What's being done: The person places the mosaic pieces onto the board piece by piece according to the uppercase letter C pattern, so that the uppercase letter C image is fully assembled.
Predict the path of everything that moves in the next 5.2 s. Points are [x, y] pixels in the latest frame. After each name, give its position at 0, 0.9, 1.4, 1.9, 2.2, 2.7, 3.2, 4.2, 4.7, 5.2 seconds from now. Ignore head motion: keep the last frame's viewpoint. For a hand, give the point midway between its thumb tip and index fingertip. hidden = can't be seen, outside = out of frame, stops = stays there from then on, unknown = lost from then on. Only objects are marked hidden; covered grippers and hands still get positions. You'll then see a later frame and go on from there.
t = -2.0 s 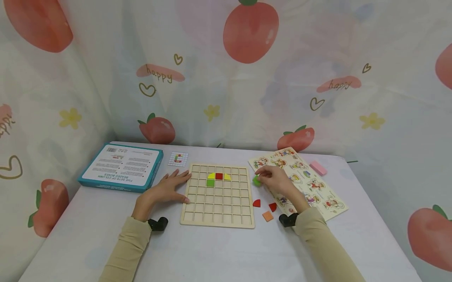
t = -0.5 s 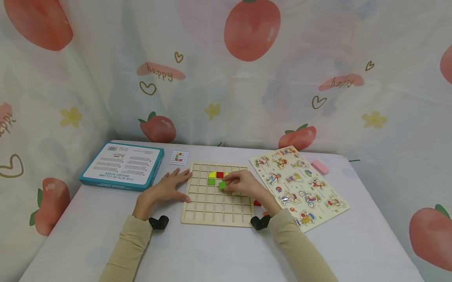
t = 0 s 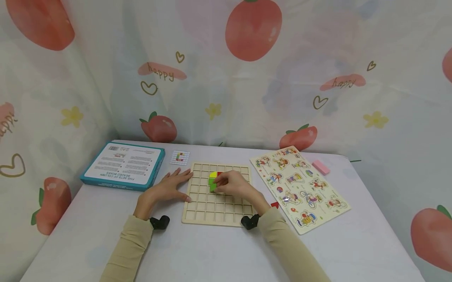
red quarter-circle mosaic tile: [258, 203] [258, 203] [258, 203] [258, 203] [258, 203] [259, 202] [260, 202] [250, 196] [235, 193] [223, 193]
right hand: [222, 187] [222, 190] [240, 190] [258, 193] [267, 195] [267, 202] [268, 203] [257, 194] [242, 192] [229, 189]

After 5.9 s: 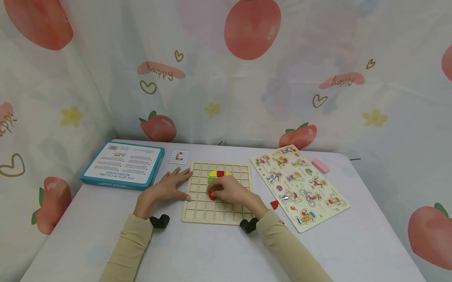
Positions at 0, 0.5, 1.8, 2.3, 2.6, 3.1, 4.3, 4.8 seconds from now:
right hand: [217, 192] [220, 194] [243, 198] [267, 201] [277, 203] [281, 205] [279, 205] [275, 216]

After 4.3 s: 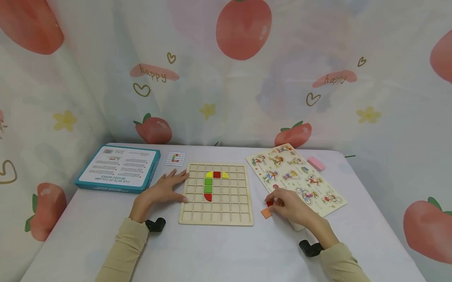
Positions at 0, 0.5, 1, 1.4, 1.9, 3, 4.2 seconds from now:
orange square mosaic tile: [266, 213] [266, 215] [257, 209] [251, 203] [240, 193] [217, 197] [216, 198]
right hand: [276, 204] [271, 215] [263, 209] [258, 202] [248, 193] [225, 197] [227, 197]

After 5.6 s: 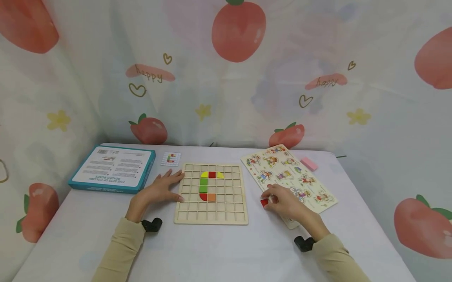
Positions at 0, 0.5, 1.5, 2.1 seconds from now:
red quarter-circle mosaic tile: [265, 202] [266, 203] [254, 195] hidden
right hand: [270, 201] [271, 203] [259, 197] unknown

